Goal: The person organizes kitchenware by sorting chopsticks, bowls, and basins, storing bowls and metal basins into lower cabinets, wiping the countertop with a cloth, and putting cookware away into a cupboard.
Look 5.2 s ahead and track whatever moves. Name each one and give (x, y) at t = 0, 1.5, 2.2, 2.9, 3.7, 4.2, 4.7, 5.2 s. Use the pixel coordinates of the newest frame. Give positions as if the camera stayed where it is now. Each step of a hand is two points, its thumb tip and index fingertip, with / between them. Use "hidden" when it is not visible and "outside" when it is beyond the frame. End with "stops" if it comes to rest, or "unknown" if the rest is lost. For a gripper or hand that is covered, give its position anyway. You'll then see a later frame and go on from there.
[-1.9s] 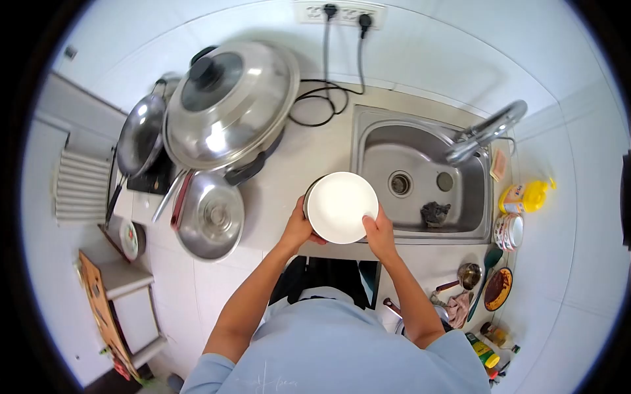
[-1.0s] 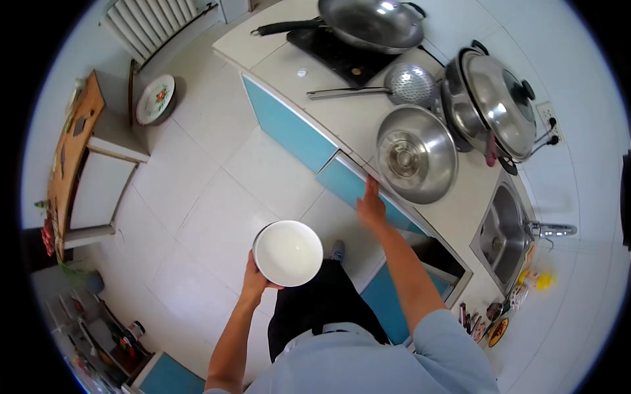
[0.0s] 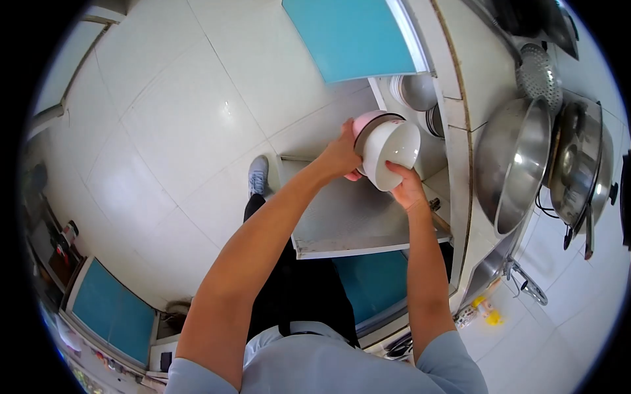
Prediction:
stack of bowls with a white one on top: (387, 152) (423, 93) hidden hidden hidden hidden hidden hidden
teal cabinet door with grey inner face: (350, 214) (372, 197) (453, 210) stops
shiny steel basin with ringed bottom: (511, 164) (511, 164) (512, 161) (485, 245) (519, 288) (512, 286) (558, 280) (589, 235)
left hand: (358, 157)/(349, 123) (308, 202)/(311, 188) (381, 222)/(358, 193) (487, 382)/(465, 319) (508, 329)/(504, 308) (518, 308)/(518, 290) (561, 311)/(559, 302) (586, 286)/(586, 275)
right hand: (390, 162)/(388, 150) (414, 146)/(404, 137) (510, 228)/(503, 212) (486, 297)/(482, 287) (504, 293)/(510, 283) (487, 335)/(484, 320) (492, 276)/(503, 268) (503, 239)/(511, 236)

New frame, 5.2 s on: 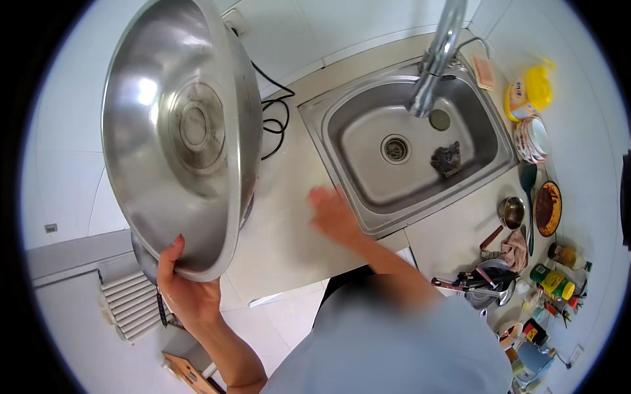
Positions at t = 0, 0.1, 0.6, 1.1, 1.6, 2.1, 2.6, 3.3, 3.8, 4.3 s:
shiny steel basin with ringed bottom: (185, 133) (175, 136) (187, 130) (243, 103) (277, 110) (260, 109) (177, 150) (166, 146) (204, 140) (160, 192)
pink cloth: (514, 250) (514, 250) (514, 250) (514, 250) (516, 248) (538, 257) (286, 259) (305, 113) (404, 106) (278, 275)
left hand: (177, 244)/(184, 222) (166, 242)/(177, 221) (169, 222)/(181, 204) (232, 201)/(250, 185) (277, 227)/(295, 207) (240, 236)/(248, 207) (175, 268)/(175, 254) (164, 234)/(168, 221) (169, 232)/(168, 225) (127, 292)/(133, 272)
right hand: (317, 219)/(318, 193) (352, 177)/(364, 157) (297, 153)/(298, 131) (435, 172)/(433, 161) (513, 254)/(518, 255) (542, 258)/(543, 244) (287, 281)/(275, 279) (291, 123)/(289, 108) (407, 99)/(407, 98) (280, 302)/(271, 296)

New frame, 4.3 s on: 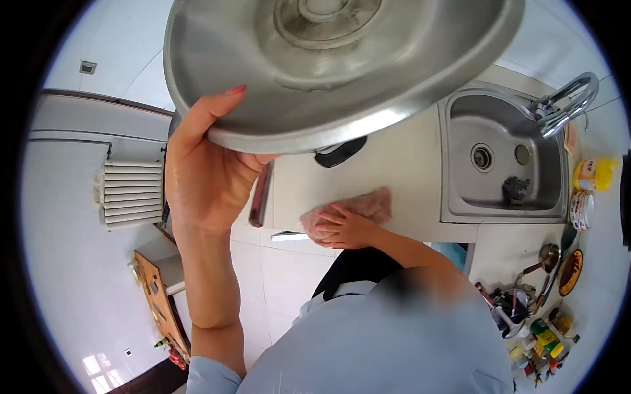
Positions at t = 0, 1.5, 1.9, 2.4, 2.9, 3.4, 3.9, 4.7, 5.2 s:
shiny steel basin with ringed bottom: (330, 39) (560, 71) (576, 83) (598, 77) (84, 207) (166, 339) (206, 367) outside outside
pink cloth: (348, 214) (527, 248) (523, 228) (452, 219) (459, 169) (311, 235) (242, 265) hidden hidden
left hand: (227, 94)/(255, 80) (547, 103)/(518, 86) (572, 116)/(545, 94) (571, 61)/(567, 63) (107, 328)/(105, 308) (194, 370)/(192, 363) (230, 384)/(230, 379) outside outside
right hand: (332, 244)/(324, 235) (528, 233)/(533, 237) (518, 229)/(526, 222) (422, 213)/(421, 204) (455, 155)/(457, 145) (333, 229)/(324, 218) (225, 282)/(217, 270) outside outside

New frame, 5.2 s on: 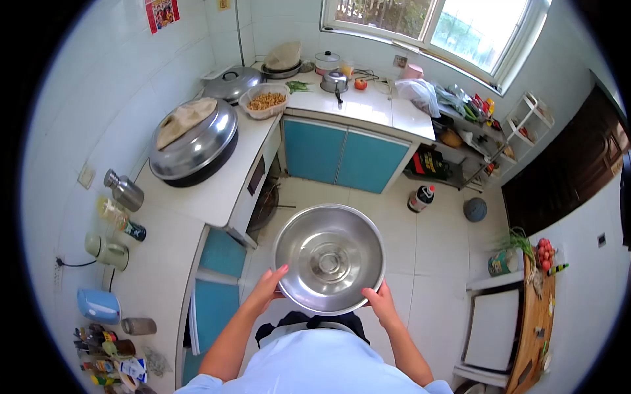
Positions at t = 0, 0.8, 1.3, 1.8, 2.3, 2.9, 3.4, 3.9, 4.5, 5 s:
shiny steel basin with ringed bottom: (329, 260) (353, 126) (381, 103) (377, 100) (372, 93) (375, 101) (390, 111) (426, 129) (424, 109) (407, 103)
beige plastic colander nested with a small basin: (282, 56) (282, 56) (282, 56) (283, 58) (282, 61) (280, 58) (348, 79) (374, 101) (379, 101) (357, 70)
wide steel basin: (282, 72) (282, 72) (282, 72) (290, 77) (290, 86) (295, 80) (367, 125) (385, 159) (363, 148) (363, 148)
left hand: (285, 267)/(289, 271) (295, 98)/(298, 104) (285, 69)/(286, 72) (275, 66)/(274, 71) (274, 70)/(271, 75) (272, 66)/(271, 69) (330, 75)/(330, 77) (355, 94)/(354, 96) (359, 87)/(360, 88) (342, 61)/(343, 63)
right hand: (365, 290)/(367, 275) (368, 130)/(371, 132) (388, 107)/(386, 111) (380, 104)/(378, 109) (374, 98)/(372, 102) (376, 105)/(378, 109) (388, 116)/(392, 119) (417, 135)/(427, 142) (418, 115)/(425, 121) (405, 110)/(409, 113)

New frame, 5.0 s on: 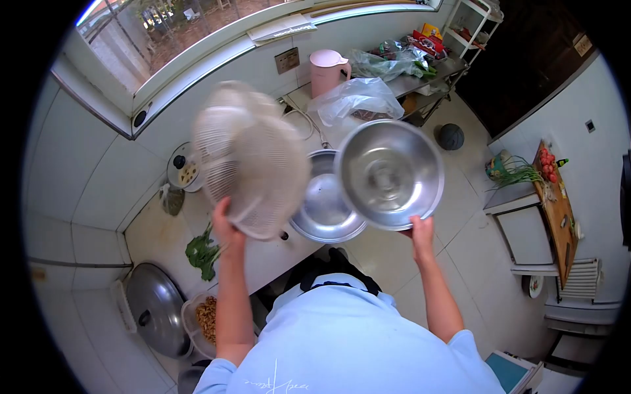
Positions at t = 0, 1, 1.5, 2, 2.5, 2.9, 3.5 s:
shiny steel basin with ringed bottom: (388, 175) (328, 197) (328, 197) (328, 196) (308, 242) (341, 273) (364, 263)
beige plastic colander nested with a small basin: (250, 163) (145, 234) (144, 227) stops
wide steel basin: (323, 200) (323, 200) (323, 200) (320, 148) (278, 240) (313, 275) (343, 281)
teal cabinet door with silver edge: hidden hidden hidden (376, 208) (378, 215) (390, 225) (417, 224)
left hand: (226, 198)/(229, 193) (161, 260)/(165, 260) (166, 247)/(172, 246) (307, 228)/(304, 223) (289, 285)/(286, 278) (310, 302)/(308, 297) (343, 285)/(346, 288)
right hand: (412, 218)/(413, 209) (358, 228)/(370, 226) (352, 255)/(352, 244) (346, 249)/(344, 242) (332, 234)/(334, 232) (351, 253)/(352, 254) (436, 250)/(438, 253)

